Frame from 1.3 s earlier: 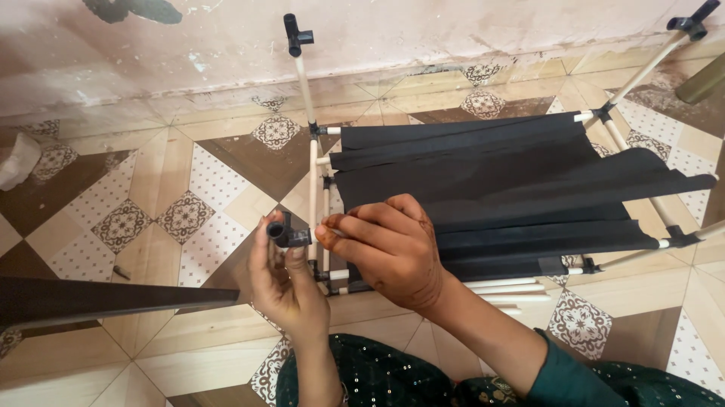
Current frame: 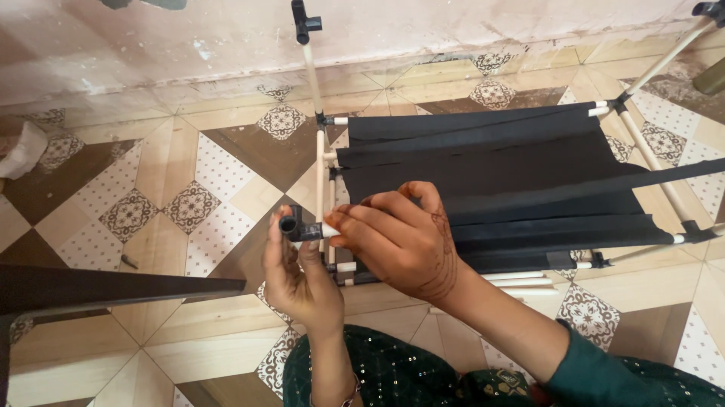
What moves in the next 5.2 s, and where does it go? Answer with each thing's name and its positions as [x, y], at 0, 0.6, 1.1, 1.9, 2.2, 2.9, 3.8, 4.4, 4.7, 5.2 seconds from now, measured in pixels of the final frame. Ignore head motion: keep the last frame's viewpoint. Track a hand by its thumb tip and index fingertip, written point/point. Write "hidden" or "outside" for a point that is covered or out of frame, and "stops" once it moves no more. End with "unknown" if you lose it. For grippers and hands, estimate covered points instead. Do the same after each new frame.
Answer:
black fabric shelf with white rod: [515, 199] [523, 197] [526, 197] [527, 199] [523, 193] [535, 194] [556, 193] [549, 204] [537, 208] [585, 183]
left hand: [308, 238]/[277, 218] [309, 237]/[276, 218] [308, 238]/[275, 220] [306, 238]/[274, 220] [307, 238]/[276, 220] [308, 239]/[278, 221] [303, 239]/[266, 223] [303, 245]/[266, 229] [311, 247]/[267, 233] [637, 249]/[654, 226]
right hand: [326, 241]/[331, 215] [338, 237]/[335, 217] [337, 236]/[338, 216] [335, 233]/[337, 220] [339, 231]/[349, 228] [341, 238]/[358, 232] [418, 220]/[418, 207] [420, 242]/[399, 226] [544, 242]/[547, 235] outside

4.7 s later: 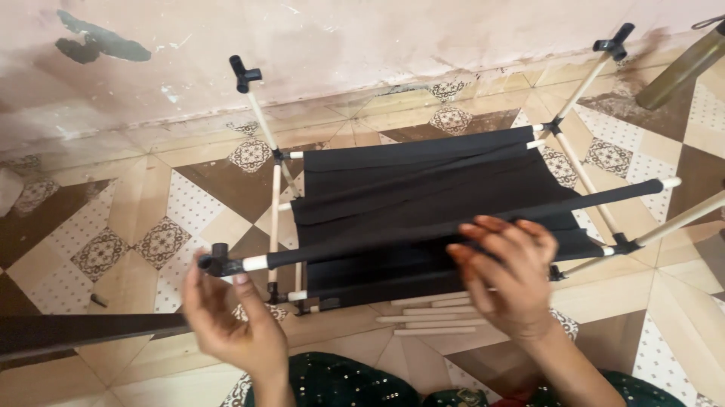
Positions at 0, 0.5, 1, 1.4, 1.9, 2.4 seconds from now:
black fabric shelf with white rod: [453, 225] [475, 203] [459, 211] [445, 221] [459, 214] [456, 209]
left hand: [238, 276]/[191, 266] [525, 260]/[532, 239] [697, 187]/[706, 158] [686, 178]/[678, 145] [697, 183]/[686, 177] [696, 193]/[684, 180]
right hand: [459, 256]/[458, 250] [657, 218]/[663, 219] outside outside outside outside

